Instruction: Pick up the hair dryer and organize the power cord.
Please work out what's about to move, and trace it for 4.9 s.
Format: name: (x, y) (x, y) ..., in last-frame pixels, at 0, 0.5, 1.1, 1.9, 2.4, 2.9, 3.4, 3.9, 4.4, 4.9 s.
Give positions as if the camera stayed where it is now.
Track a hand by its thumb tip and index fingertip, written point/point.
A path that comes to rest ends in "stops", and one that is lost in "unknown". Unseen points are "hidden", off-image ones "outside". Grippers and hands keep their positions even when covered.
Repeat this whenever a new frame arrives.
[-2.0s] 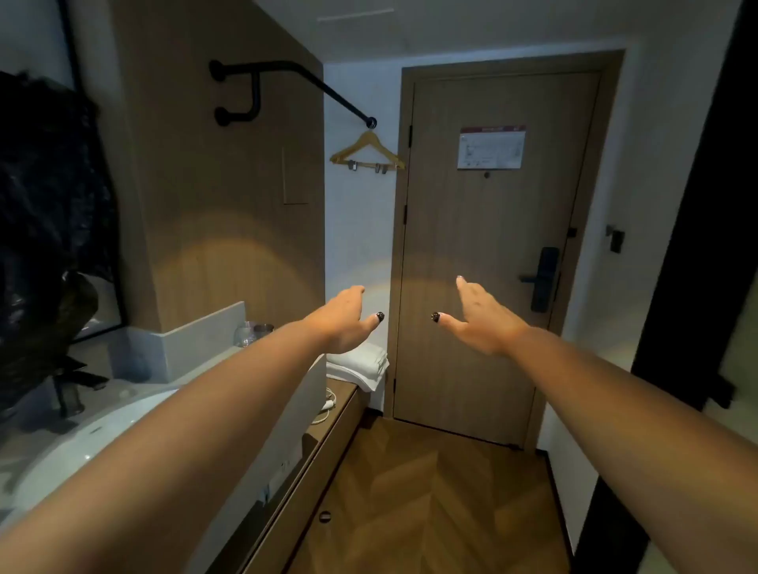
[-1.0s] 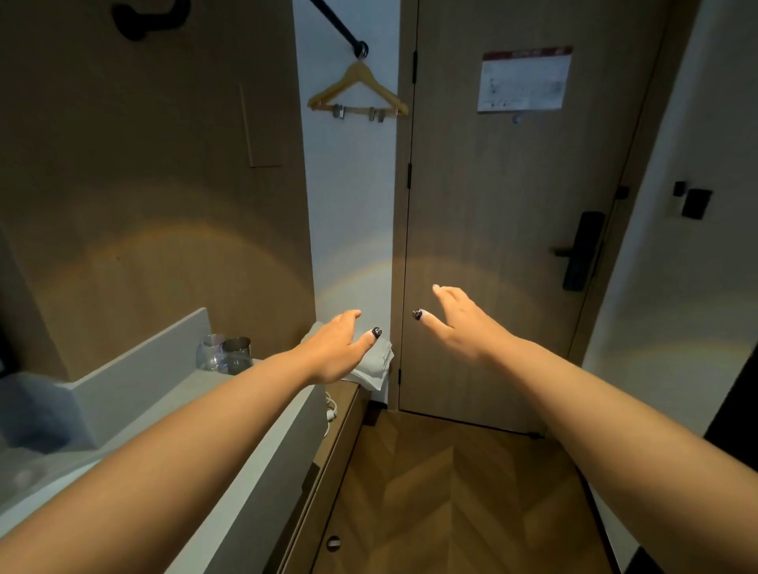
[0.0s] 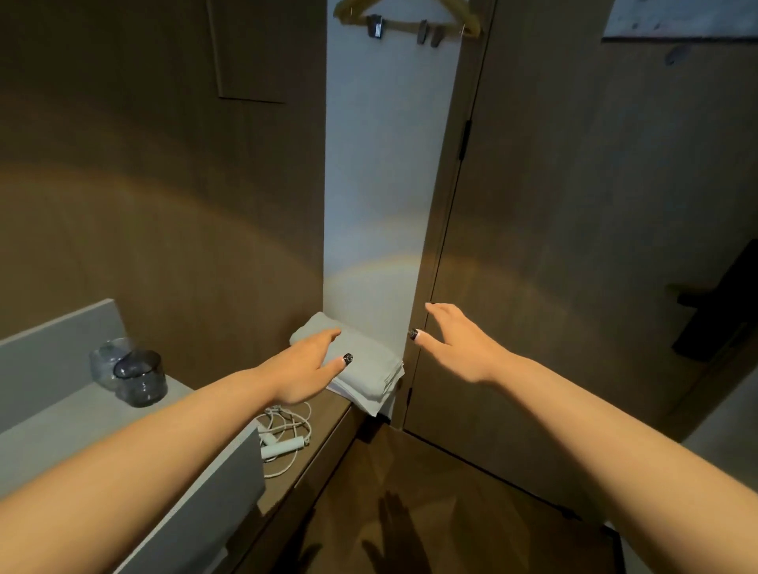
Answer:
white hair dryer with power cord: (272, 451) (272, 451) (272, 451) (272, 451) (255, 456) (241, 412) (270, 321) (271, 281) (261, 256) (275, 255)
left hand: (350, 356)/(341, 325) (311, 344)/(306, 325) (304, 376)/(282, 380) (301, 436)/(289, 437) (287, 463)/(281, 453) (267, 401)/(256, 392) (281, 332)/(283, 322) (269, 264)/(264, 260) (261, 204)/(253, 202) (263, 191)/(259, 200)
right hand: (412, 330)/(426, 300) (357, 323)/(365, 303) (336, 328)/(334, 314) (318, 381)/(313, 374) (321, 400)/(317, 396) (311, 367)/(308, 362) (301, 314)/(284, 288) (264, 264)/(254, 244) (244, 220)/(235, 208) (277, 209)/(280, 219)

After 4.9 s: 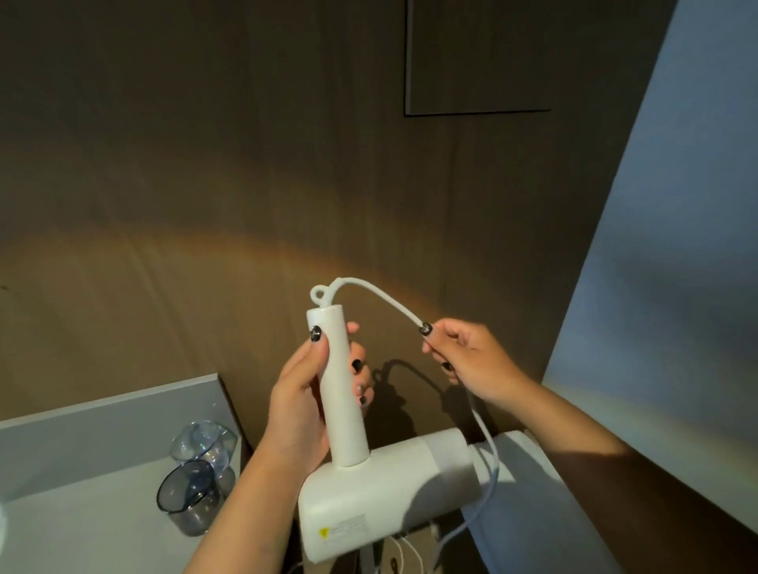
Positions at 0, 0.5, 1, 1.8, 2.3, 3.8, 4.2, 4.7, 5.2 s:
white hair dryer with power cord: (352, 459) (395, 448) (414, 452) (340, 404) (373, 453) (404, 502) (396, 480) (413, 487) (421, 476)
left hand: (339, 341)/(363, 330) (378, 322)/(381, 323) (368, 323)/(377, 334) (317, 285)/(301, 311) (426, 364)/(387, 342) (414, 386)/(406, 378) (414, 360)/(396, 361) (409, 363)/(418, 360) (425, 368)/(421, 345)
right hand: (425, 331)/(422, 354) (474, 349)/(463, 370) (440, 419)/(438, 440) (486, 369)/(490, 394) (445, 332)/(442, 366) (467, 334)/(459, 358) (500, 351)/(491, 391) (440, 368)/(449, 423) (437, 383)/(446, 434)

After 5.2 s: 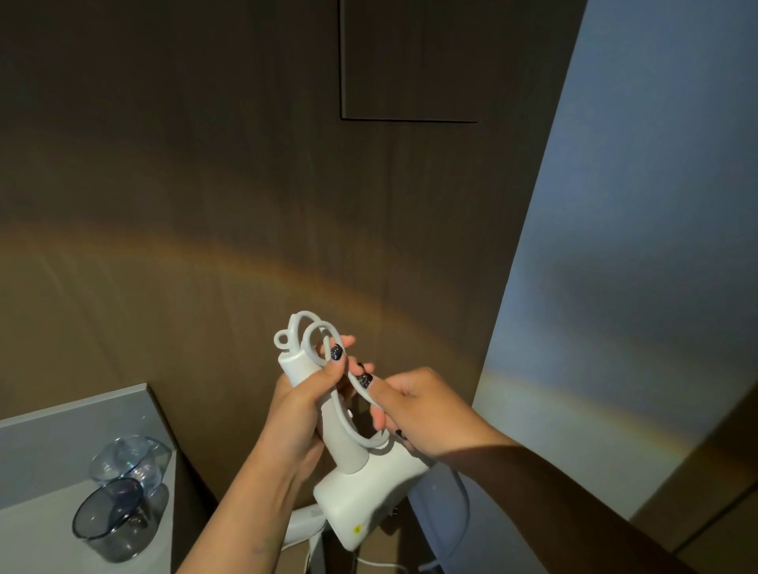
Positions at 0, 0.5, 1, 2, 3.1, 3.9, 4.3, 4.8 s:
white hair dryer with power cord: (354, 464) (339, 417) (303, 436) (321, 495) (339, 460) (350, 484) (341, 482) (337, 490)
left hand: (357, 360)/(356, 340) (294, 322)/(289, 325) (302, 335)/(293, 330) (371, 422)/(376, 405) (341, 367)/(332, 351) (377, 401)/(363, 369) (358, 392)/(355, 370) (361, 399)/(350, 380)
right hand: (372, 375)/(380, 423) (421, 380)/(443, 414) (413, 363)/(424, 385) (359, 359)/(370, 385) (386, 365)/(387, 381) (371, 413)/(384, 437) (369, 416)/(386, 444) (369, 417)/(390, 434)

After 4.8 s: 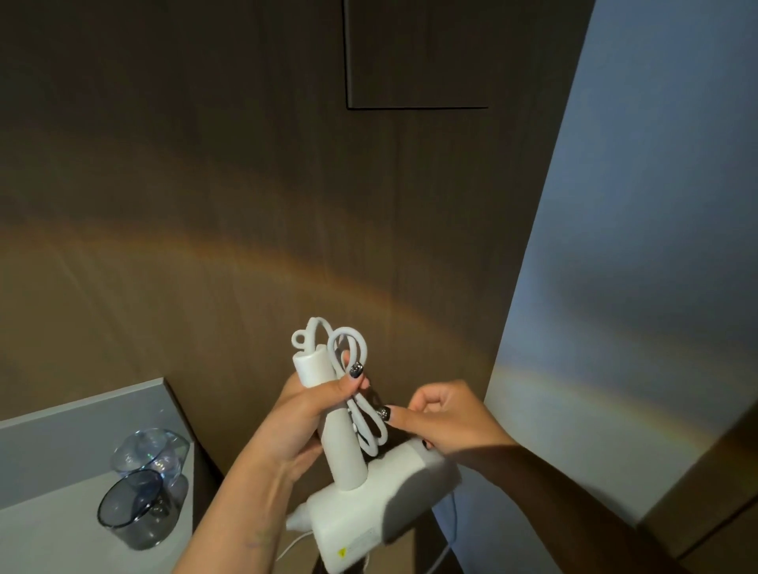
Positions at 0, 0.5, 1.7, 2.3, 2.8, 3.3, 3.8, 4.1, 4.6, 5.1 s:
white hair dryer with power cord: (352, 480) (346, 436) (330, 478) (306, 472) (326, 514) (340, 508) (345, 515) (355, 505) (335, 416) (334, 447)
left hand: (374, 390)/(363, 372) (296, 348)/(289, 345) (376, 413)/(361, 374) (327, 383)/(314, 378) (346, 412)/(340, 396) (347, 402)/(352, 390) (353, 409)/(372, 400) (374, 411)/(363, 391) (269, 334)/(268, 341) (337, 344)/(330, 330)
right hand: (382, 408)/(404, 426) (450, 392)/(452, 428) (383, 371)/(386, 392) (412, 359)/(411, 384) (391, 387)/(397, 413) (356, 407)/(376, 431) (347, 418)/(361, 437) (360, 418)/(386, 454) (438, 397)/(450, 431) (439, 380)/(449, 399)

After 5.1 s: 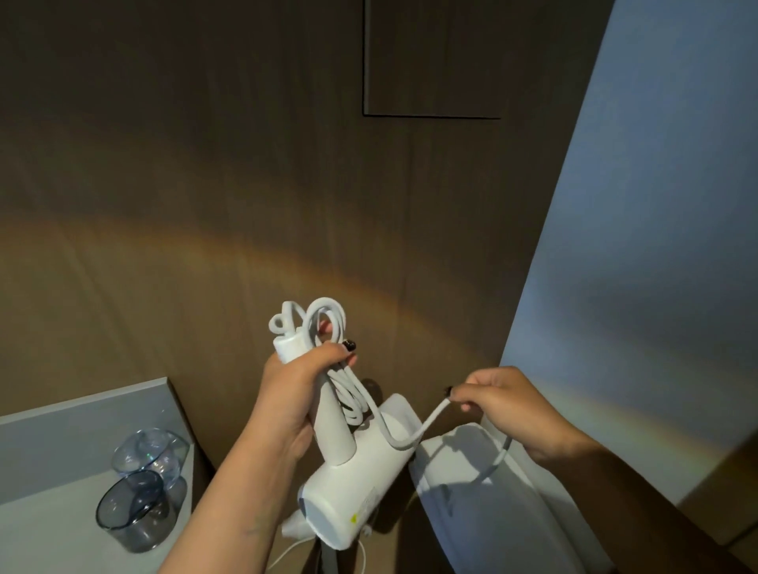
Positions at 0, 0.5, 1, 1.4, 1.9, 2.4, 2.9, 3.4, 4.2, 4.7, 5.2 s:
white hair dryer with power cord: (342, 454) (350, 478) (341, 502) (350, 494) (368, 505) (378, 525) (373, 493) (424, 510) outside outside outside
left hand: (348, 350)/(341, 335) (391, 387)/(383, 367) (401, 417)/(395, 398) (366, 390)/(362, 375) (378, 380)/(366, 367) (400, 400)/(383, 388) (343, 390)/(326, 378) (365, 428)/(355, 434) (364, 542)/(355, 544) outside outside
right hand: (449, 390)/(459, 409) (421, 369)/(405, 393) (424, 388)/(422, 407) (461, 371)/(444, 383) (448, 410)/(428, 427) (391, 430)/(396, 463) (424, 487)/(437, 519) (476, 483)/(461, 509) (452, 551)/(428, 563) outside outside

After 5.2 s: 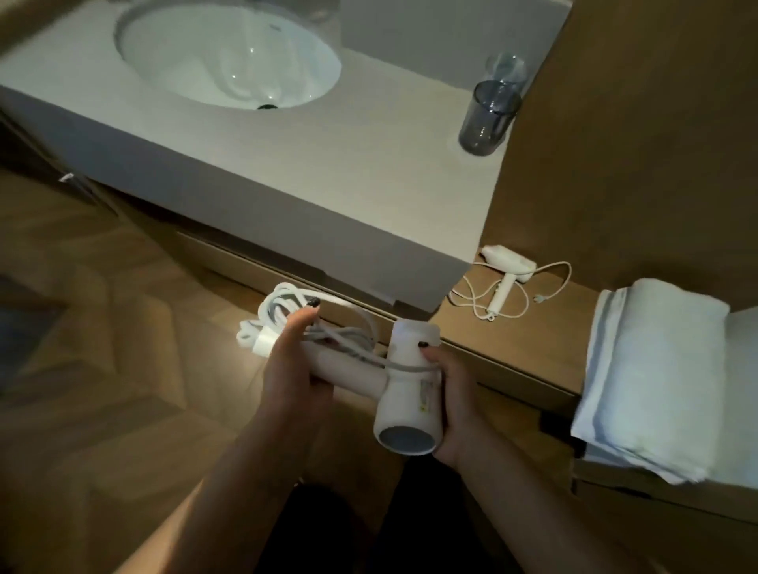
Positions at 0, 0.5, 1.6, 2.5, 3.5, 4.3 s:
white hair dryer with power cord: (381, 382) (156, 378) (27, 183) outside outside outside
left hand: (325, 311)/(325, 312) (34, 327)/(47, 336) outside outside outside outside
right hand: (413, 350)/(404, 360) (193, 330)/(196, 344) (46, 145)/(68, 171) outside outside outside

